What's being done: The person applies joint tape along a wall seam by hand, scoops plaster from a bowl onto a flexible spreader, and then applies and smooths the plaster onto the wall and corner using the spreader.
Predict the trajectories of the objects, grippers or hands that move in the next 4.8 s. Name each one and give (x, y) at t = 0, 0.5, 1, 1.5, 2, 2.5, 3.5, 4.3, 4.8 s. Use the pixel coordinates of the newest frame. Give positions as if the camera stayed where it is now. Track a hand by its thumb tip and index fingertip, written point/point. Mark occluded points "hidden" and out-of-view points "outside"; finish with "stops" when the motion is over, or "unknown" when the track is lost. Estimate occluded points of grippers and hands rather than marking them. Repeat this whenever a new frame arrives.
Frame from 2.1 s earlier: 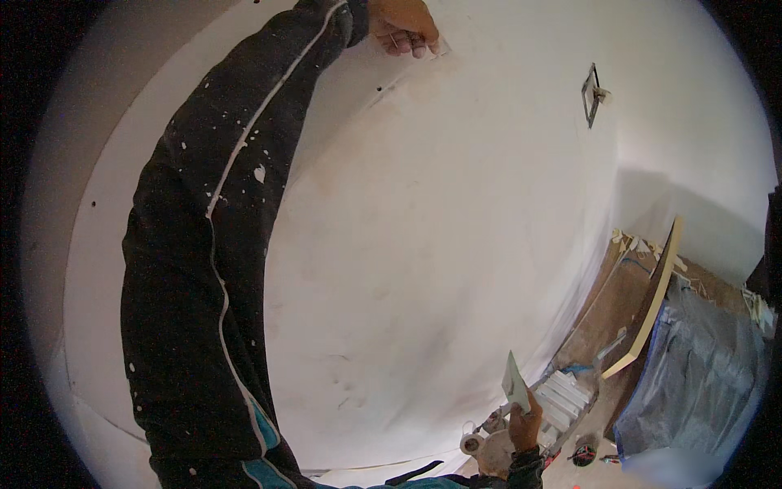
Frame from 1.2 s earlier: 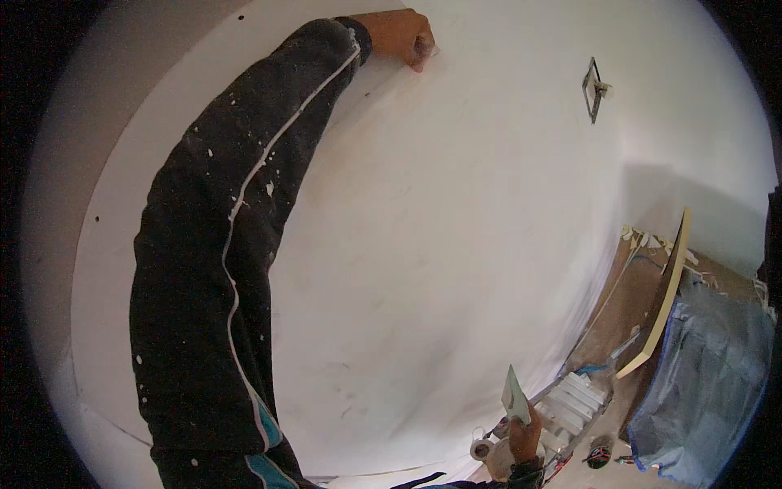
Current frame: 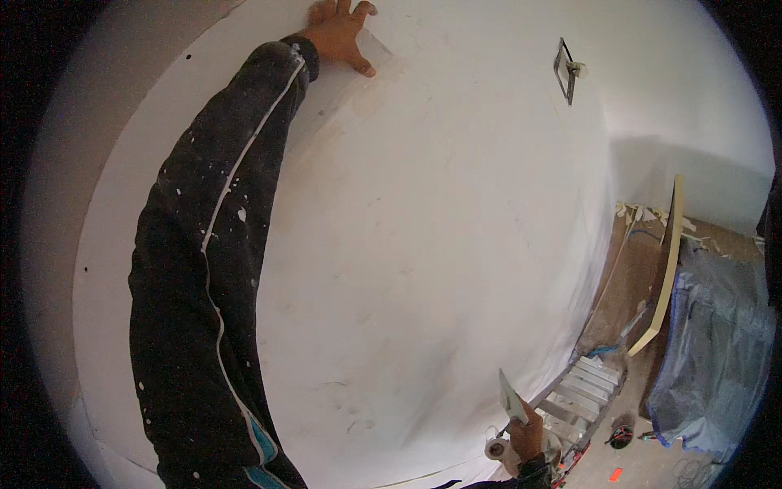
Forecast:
pale green flexible plaster spreader: (511, 399) (510, 399) (513, 398) (509, 401) (523, 412) (516, 405) (320, 265) (268, 275) (302, 187)
left hand: (365, 61)/(378, 10) (368, 73)/outside (384, 67)/outside (388, 58)/outside (377, 57)/(369, 11) (335, 99)/(348, 88) (328, 109)/(350, 82) (332, 114)/(365, 71) (352, 91)/(377, 61)
right hand: (516, 424)/(513, 398) (517, 422)/(513, 397) (517, 421)/(516, 394) (515, 426)/(510, 398) (524, 435)/(524, 410) (517, 427)/(520, 409) (357, 307)/(294, 258) (294, 307)/(244, 290) (344, 217)/(282, 167)

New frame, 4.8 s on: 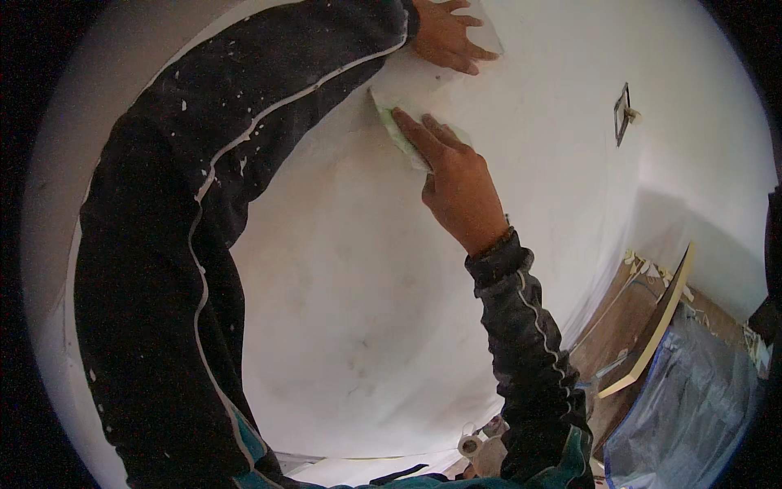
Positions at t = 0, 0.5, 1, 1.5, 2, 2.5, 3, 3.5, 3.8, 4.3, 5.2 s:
pale green flexible plaster spreader: (413, 132) (345, 251) (456, 128) (439, 159) (432, 138) (457, 107) (460, 114) (441, 156) (499, 101) (480, 129) (516, 63)
left hand: (470, 69)/(493, 53) (450, 64)/(473, 54) (437, 44)/(479, 50) (465, 63)/(485, 55) (501, 74)/(494, 54) (492, 70)/(506, 62) (483, 77)/(497, 67) (580, 255)/(585, 208) (361, 355)/(361, 337) (333, 378)/(335, 368) (334, 382)/(336, 374)
right hand: (439, 173)/(404, 107) (352, 277)/(311, 225) (462, 168)/(426, 118) (461, 205)/(418, 163) (436, 178)/(409, 119) (466, 152)/(432, 101) (485, 159)/(442, 115) (460, 193)/(420, 151) (508, 147)/(477, 92) (511, 173)/(463, 130) (515, 65)/(514, 42)

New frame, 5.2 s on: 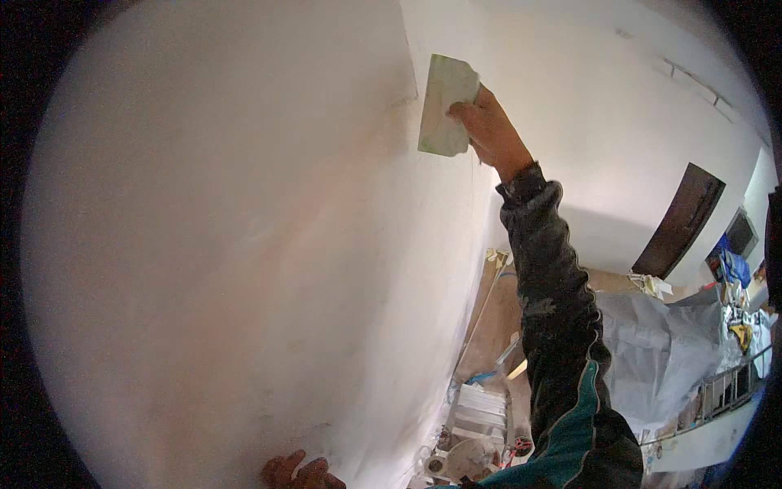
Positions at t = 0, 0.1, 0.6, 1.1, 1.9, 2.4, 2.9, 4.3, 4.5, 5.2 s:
pale green flexible plaster spreader: (445, 105) (433, 107) (475, 119) (422, 117) (456, 114) (427, 113) (437, 92) (459, 97) (437, 75) (447, 55)
left hand: (314, 468)/(311, 459) (318, 470)/(314, 461) (326, 480)/(323, 464) (320, 474)/(315, 461) (320, 475)/(313, 461) (319, 472)/(313, 457) (321, 475)/(316, 464) (315, 461)/(311, 453) stops
right hand: (448, 109)/(442, 84) (433, 107)/(424, 83) (489, 110)/(485, 108) (423, 146)/(430, 120) (470, 147)/(471, 115) (453, 135)/(417, 132) (456, 112)/(420, 105) (469, 120)/(464, 87) (438, 84)/(435, 71) (458, 76)/(450, 45)

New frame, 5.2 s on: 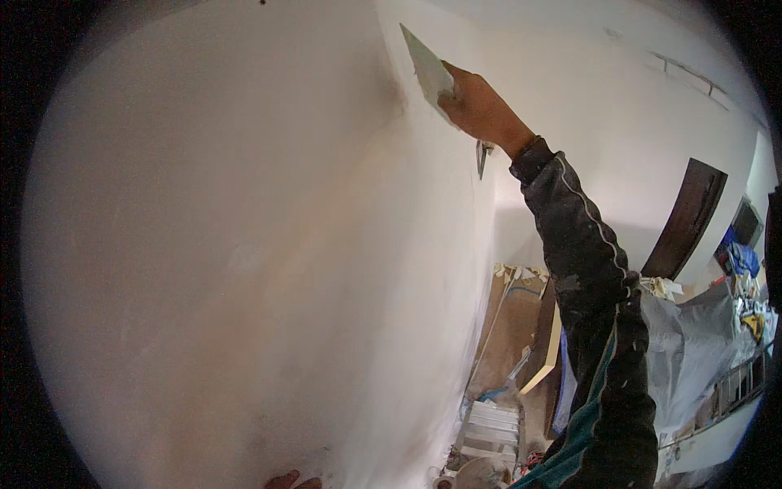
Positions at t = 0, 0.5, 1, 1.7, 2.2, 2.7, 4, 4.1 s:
pale green flexible plaster spreader: (429, 71) (399, 85) (454, 137) (440, 84) (426, 103) (442, 124) (361, 155) (357, 161)
left hand: outside/(309, 483) (312, 487)/(310, 479) (308, 486)/(308, 478) outside/(315, 486) outside/(318, 486) outside/(310, 485) outside outside
right hand: (442, 92)/(432, 60) (440, 110)/(406, 84) (468, 150)/(461, 127) (458, 102)/(450, 76) (439, 114)/(427, 101) (446, 127)/(450, 116) (382, 186)/(376, 144) (380, 200)/(369, 155)

